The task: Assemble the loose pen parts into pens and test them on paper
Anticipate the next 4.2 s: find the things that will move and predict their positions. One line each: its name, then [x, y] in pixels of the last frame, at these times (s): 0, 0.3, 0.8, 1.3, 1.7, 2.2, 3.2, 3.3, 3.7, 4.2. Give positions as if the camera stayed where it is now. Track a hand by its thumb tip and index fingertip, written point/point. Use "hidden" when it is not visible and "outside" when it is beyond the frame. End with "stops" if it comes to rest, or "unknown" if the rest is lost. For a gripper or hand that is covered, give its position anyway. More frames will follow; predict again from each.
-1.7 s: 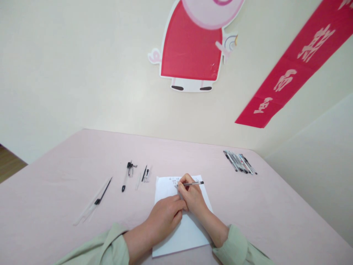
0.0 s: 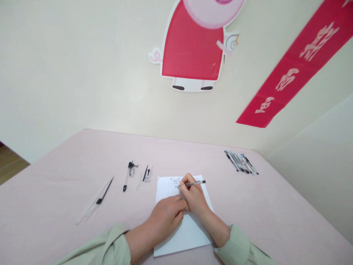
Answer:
pen cap with black clip: hidden hidden hidden hidden hidden [171, 178] [178, 181] [181, 183] [181, 187] [182, 186]
left hand: [178, 211]/[188, 214] [178, 212]/[187, 215] [178, 211]/[187, 214] [177, 211]/[187, 214] [179, 207]/[190, 206] [171, 182]/[172, 180] [176, 182]/[176, 181] [178, 184]/[179, 184] [181, 189]/[183, 195] [181, 188]/[183, 193]
right hand: [182, 184]/[183, 187] [183, 184]/[184, 188] [184, 183]/[185, 187] [184, 184]/[185, 187] [187, 179]/[188, 183] [192, 174]/[187, 173] [192, 174]/[192, 182] [191, 174]/[191, 183] stops

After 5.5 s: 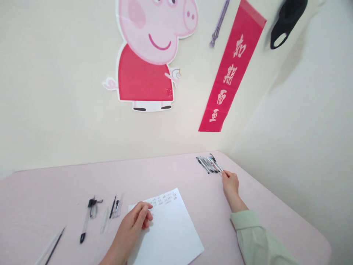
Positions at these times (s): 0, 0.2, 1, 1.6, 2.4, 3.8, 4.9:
small black pen plunger: [116, 205] [116, 205] [116, 205] [116, 205] [116, 205] [117, 209] [119, 212]
left hand: [149, 205]/[153, 211] [150, 207]/[153, 212] [149, 220]/[156, 220] [142, 221]/[146, 221] [109, 218]/[117, 205] [113, 213]/[112, 213] [112, 215]/[114, 215]
right hand: [221, 171]/[219, 171] [222, 171]/[220, 171] [197, 173]/[194, 170] [153, 206]/[148, 208] [153, 208]/[148, 211] stops

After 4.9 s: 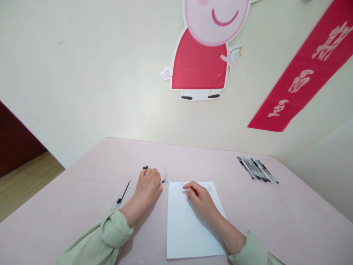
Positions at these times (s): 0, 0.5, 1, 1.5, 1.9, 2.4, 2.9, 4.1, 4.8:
small black pen plunger: [163, 182] [163, 181] [162, 179] [171, 179] [175, 180] stops
left hand: [158, 182]/[159, 183] [159, 180]/[160, 181] [160, 180]/[161, 181] [170, 180]/[169, 181] [175, 182]/[177, 180] [173, 180]/[174, 179] [178, 183]/[176, 183] stops
right hand: [189, 190]/[184, 191] [189, 190]/[184, 191] [191, 184]/[187, 184] [193, 159]/[190, 160] [193, 164]/[190, 163] [185, 171]/[182, 170] [177, 181]/[177, 181] [179, 180]/[180, 180] [178, 182]/[176, 181]

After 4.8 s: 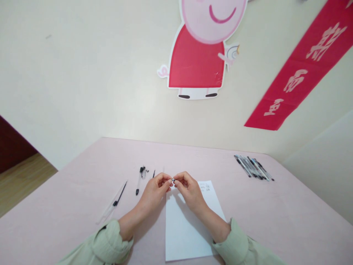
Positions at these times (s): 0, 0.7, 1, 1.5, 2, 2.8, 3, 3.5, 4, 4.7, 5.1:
small black pen plunger: [174, 180] [172, 183] [179, 176] [179, 175] [182, 172] [180, 174] [179, 174] [177, 175] [175, 177] [177, 173] [173, 177]
clear upper pen barrel with clip: [165, 173] [165, 173] [165, 173] [169, 174] [175, 176] [177, 175] [178, 175] [179, 175] [179, 177] [181, 174] [177, 178]
left hand: [174, 181]/[174, 183] [173, 182]/[174, 186] [156, 170]/[159, 172] [164, 174]/[164, 174] [172, 179]/[175, 177] [168, 179]/[173, 176] [169, 180]/[173, 176] [170, 179]/[174, 176] [169, 181]/[174, 173] [148, 169]/[152, 167] [148, 180]/[151, 181]
right hand: [176, 182]/[174, 181] [175, 185]/[173, 186] [181, 179]/[179, 179] [182, 177]/[180, 177] [184, 174]/[183, 174] [184, 178]/[179, 175] [184, 178]/[179, 176] [182, 178]/[180, 170] [185, 174]/[182, 172] [186, 173]/[186, 170] [184, 174]/[182, 172]

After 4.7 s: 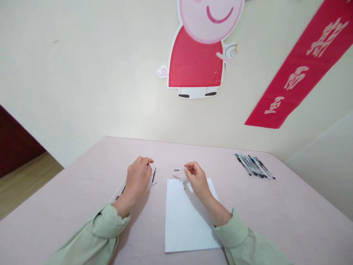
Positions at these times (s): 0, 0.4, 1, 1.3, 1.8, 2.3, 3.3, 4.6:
small black pen plunger: [176, 170] [173, 174] [174, 183] [175, 187] [174, 196] [167, 208] [173, 197] [177, 195]
clear upper pen barrel with clip: [179, 169] [176, 173] [175, 180] [176, 185] [173, 196] [167, 207] [173, 197] [176, 195]
black ink refill: [154, 174] [154, 174] [154, 174] [158, 172] [164, 164] [167, 165] [173, 173] [174, 172]
left hand: [148, 166]/[153, 164] [149, 177]/[152, 177] [151, 177]/[153, 174] [157, 174]/[155, 176] [163, 163]/[163, 168] [167, 163]/[167, 168] [174, 174]/[173, 178] [173, 174]/[173, 178]
right hand: [186, 170]/[185, 168] [183, 171]/[182, 169] [180, 172]/[180, 171] [180, 173]/[178, 170] [174, 180]/[172, 171] [167, 188]/[167, 172] [173, 181]/[173, 171] [174, 180]/[176, 176]

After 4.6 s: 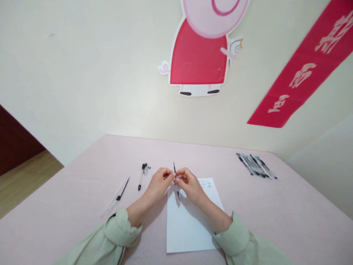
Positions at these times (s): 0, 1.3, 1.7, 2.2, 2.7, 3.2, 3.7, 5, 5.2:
clear upper pen barrel with clip: [178, 195] [178, 194] [177, 197] [177, 197] [179, 196] [178, 195] [178, 195] [182, 181] [183, 181]
clear lower pen barrel: hidden hidden hidden hidden hidden hidden [157, 179] [164, 171] [165, 172]
left hand: [175, 173]/[175, 177] [166, 164]/[166, 162] [167, 164]/[167, 165] [172, 166]/[170, 168] [174, 169]/[172, 173] [156, 164]/[156, 167] [157, 178]/[154, 180] [168, 172]/[165, 175] [171, 174]/[168, 177]

